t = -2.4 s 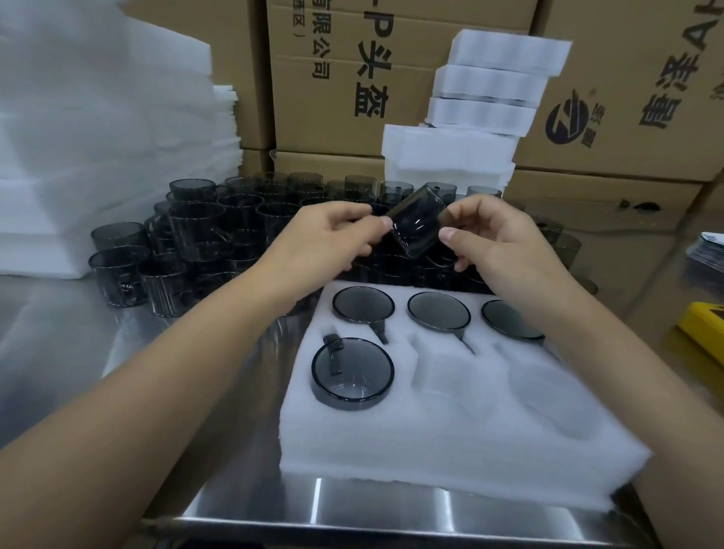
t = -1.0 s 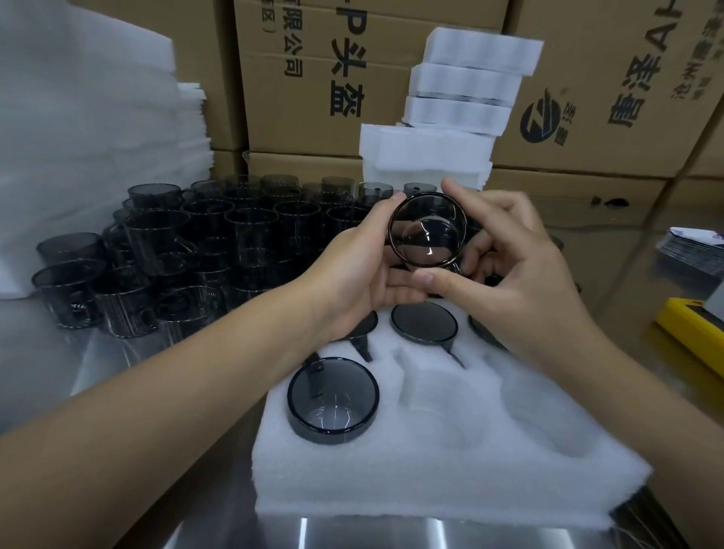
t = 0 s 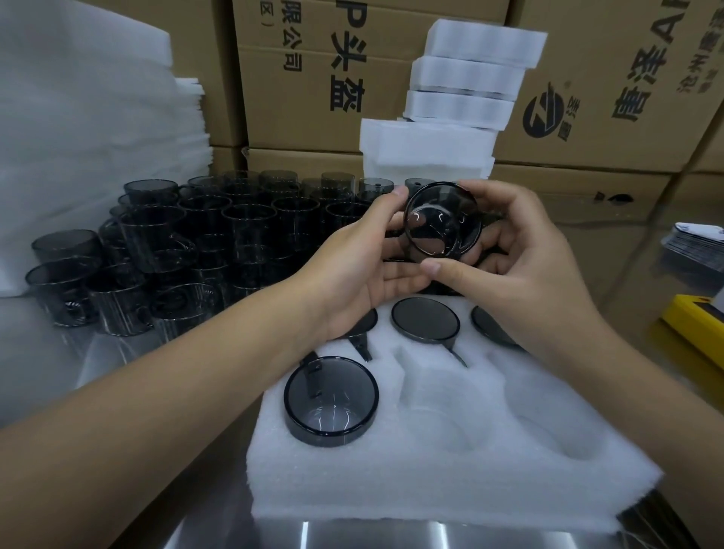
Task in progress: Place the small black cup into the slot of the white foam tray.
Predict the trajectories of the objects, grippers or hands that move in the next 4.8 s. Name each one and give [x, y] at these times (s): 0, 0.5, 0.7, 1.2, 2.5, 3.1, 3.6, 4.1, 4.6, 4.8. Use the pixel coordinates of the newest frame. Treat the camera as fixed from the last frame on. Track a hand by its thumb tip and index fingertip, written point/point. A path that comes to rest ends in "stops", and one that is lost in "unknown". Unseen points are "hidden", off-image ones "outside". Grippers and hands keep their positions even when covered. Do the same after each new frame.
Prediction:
small black glass cup: [442, 222] [459, 222] [456, 221] [465, 246] [431, 380] [451, 404] [430, 389] stops
small black glass cup: hidden hidden hidden hidden hidden hidden hidden hidden [354, 245] [380, 205]
left hand: [409, 188]/[441, 223] [440, 211]/[451, 229] [436, 214]/[449, 232] [426, 211]/[443, 239] [394, 204]/[423, 228] [428, 430]/[444, 283] [336, 256]/[368, 264] [325, 301]/[331, 302] [339, 233]/[350, 229] [357, 202]/[369, 193]
right hand: [422, 264]/[457, 183] [460, 206]/[479, 180] [464, 206]/[466, 183] [462, 283]/[477, 208] [365, 460]/[386, 360] [469, 408]/[447, 363] [449, 299]/[463, 337] [447, 284]/[450, 336] [417, 345]/[456, 344] [407, 336]/[450, 333]

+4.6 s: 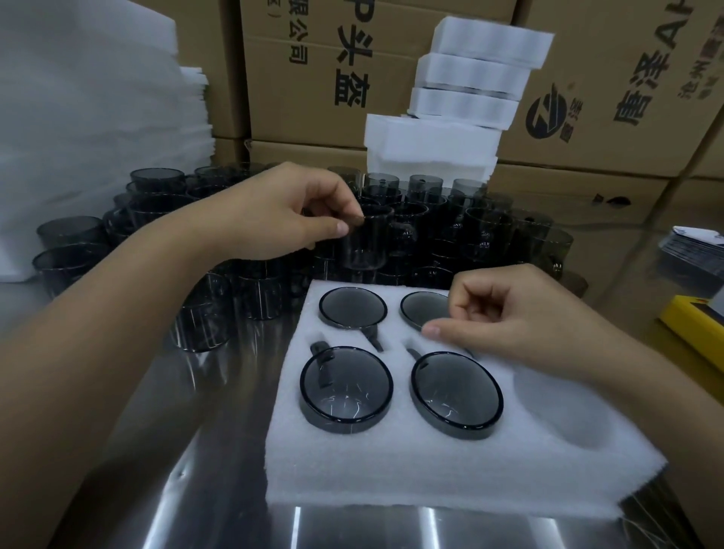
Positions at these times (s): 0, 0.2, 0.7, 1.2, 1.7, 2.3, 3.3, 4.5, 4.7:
small black glass cup: [364, 238] [392, 198] [420, 196] [452, 241] [450, 246] [449, 249] [444, 254] [566, 330] [557, 364]
left hand: [349, 226]/[362, 222] [369, 195]/[382, 186] [393, 199]/[406, 192] [446, 272]/[441, 263] [442, 286]/[451, 201] [450, 288]/[445, 206] [448, 296]/[441, 223] [479, 294]/[465, 188] [470, 277]/[462, 192]
right hand: [428, 336]/[465, 337] [418, 327]/[458, 326] [405, 284]/[462, 301] [479, 223]/[465, 228] [474, 237]/[469, 231] [478, 229]/[470, 233] [475, 257]/[468, 223] [591, 338]/[501, 295] [577, 401]/[506, 335]

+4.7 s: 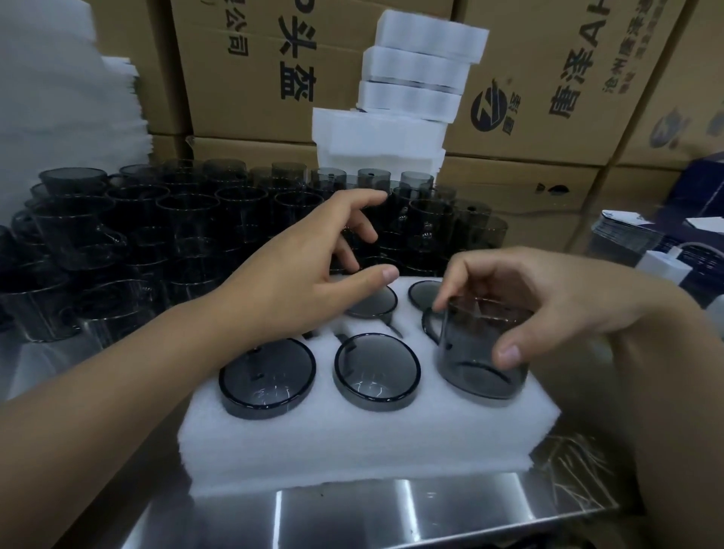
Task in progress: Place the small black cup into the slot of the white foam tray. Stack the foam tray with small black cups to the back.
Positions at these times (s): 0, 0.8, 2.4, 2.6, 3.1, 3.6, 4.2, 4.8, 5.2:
small black glass cup: [377, 371] [377, 371] outside outside [197, 93] [208, 149] [196, 139] hidden hidden
small black glass cup: [482, 345] [480, 363] outside outside [237, 99] [236, 118] [233, 142] hidden hidden
white foam tray with cups: [369, 388] [369, 388] outside [219, 23] [203, 112] [217, 163] stops
white foam tray: [379, 131] [379, 131] [379, 131] [379, 131] [379, 131] [379, 131] [353, 123] [337, 5] [415, 222]
left hand: [402, 267]/[394, 183] [396, 267]/[397, 197] outside outside [144, 94]/[161, 93] [173, 151]/[175, 148] [199, 118]/[212, 128] outside [301, 206]/[332, 143]
right hand: [500, 379]/[440, 321] [419, 256]/[361, 234] [316, 7]/outside [280, 42]/outside [245, 126]/[237, 107] [253, 170]/[247, 162] [366, 109]/[363, 87] [317, 67]/[285, 30] [385, 281]/[331, 236]

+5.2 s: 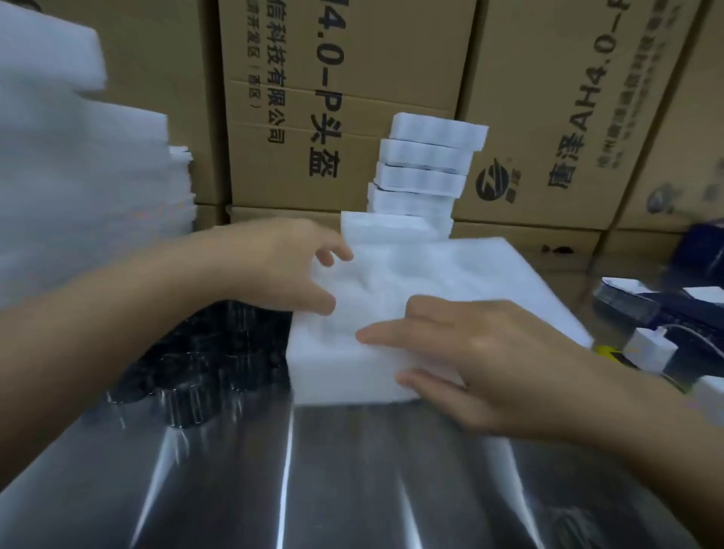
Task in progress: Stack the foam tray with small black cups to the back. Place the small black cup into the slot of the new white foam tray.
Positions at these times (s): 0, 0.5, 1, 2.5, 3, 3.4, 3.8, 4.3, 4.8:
white foam tray: [428, 317] [397, 455] [378, 452] stops
small black glass cup: hidden hidden hidden [363, 292] [359, 292] [355, 295] [354, 302] stops
left hand: [339, 305]/[362, 252] [377, 370]/[365, 360] [384, 378]/[384, 363] [353, 358]/[357, 354] [314, 266]/[322, 261] [337, 290]/[347, 298] [329, 312]/[361, 299] [324, 308]/[353, 295] [325, 309]/[355, 294]
right hand: [406, 378]/[365, 339] [353, 523]/[295, 478] [406, 323]/[391, 328] [371, 296]/[377, 297] [368, 298]/[369, 297] [358, 318]/[356, 311] [355, 333]/[360, 271] [348, 333]/[356, 272] [355, 334]/[353, 275]

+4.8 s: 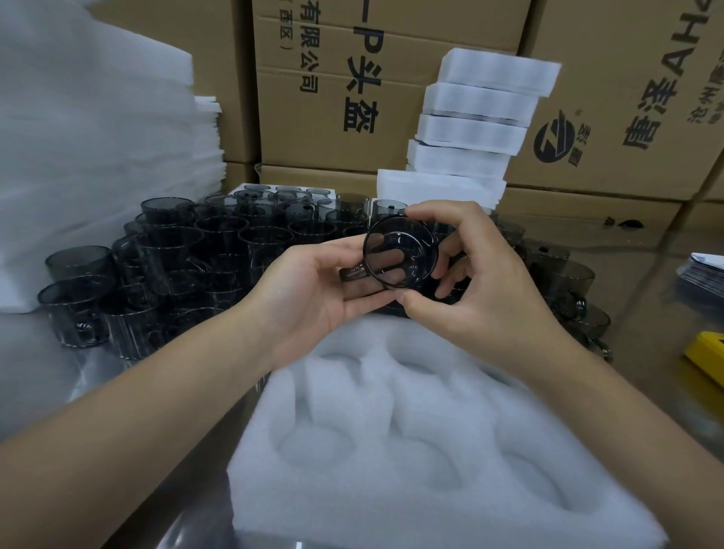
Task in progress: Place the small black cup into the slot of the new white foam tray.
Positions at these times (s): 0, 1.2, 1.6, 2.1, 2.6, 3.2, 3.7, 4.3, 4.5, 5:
small black glass cup: [400, 254] [375, 286] [346, 319] [347, 322] [350, 324] [343, 329] [342, 335] [337, 340] [332, 344] [332, 344]
left hand: [363, 262]/[402, 244] [417, 309]/[403, 257] [393, 334]/[380, 289] [383, 344]/[364, 295] [383, 360]/[361, 317] [376, 353]/[348, 337] [333, 330]/[347, 311] [365, 304]/[340, 330] [377, 316]/[373, 305] [389, 385]/[406, 315]
right hand: [401, 292]/[406, 209] [409, 277]/[397, 252] [388, 305]/[382, 290] [388, 307]/[375, 300] [396, 302]/[379, 312] [384, 319]/[370, 329] [380, 323]/[374, 339] [386, 336]/[357, 336] [454, 245]/[437, 265] [521, 266]/[537, 273]

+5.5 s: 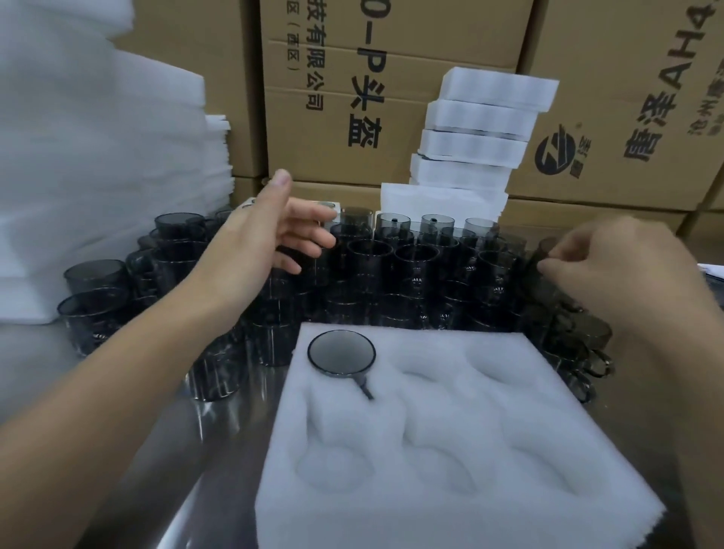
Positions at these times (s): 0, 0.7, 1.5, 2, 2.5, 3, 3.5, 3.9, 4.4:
small black glass cup: [549, 275] [398, 243] [399, 262] [395, 265] [394, 268] [395, 271] [397, 269] [398, 266] [420, 331]
left hand: [278, 169]/[338, 218] [365, 242]/[390, 247] [385, 284]/[406, 276] [376, 285]/[398, 287] [376, 288]/[404, 273] [388, 300]/[409, 272] [385, 292]/[408, 271] [387, 286]/[407, 273] [389, 286]/[396, 268]
right hand: [543, 259]/[547, 272] [410, 247]/[415, 251] [402, 300]/[395, 228] [397, 304]/[399, 221] [398, 305]/[396, 224] [402, 309]/[393, 227] [403, 308]/[393, 224] [398, 305]/[394, 222] [416, 338]/[397, 295]

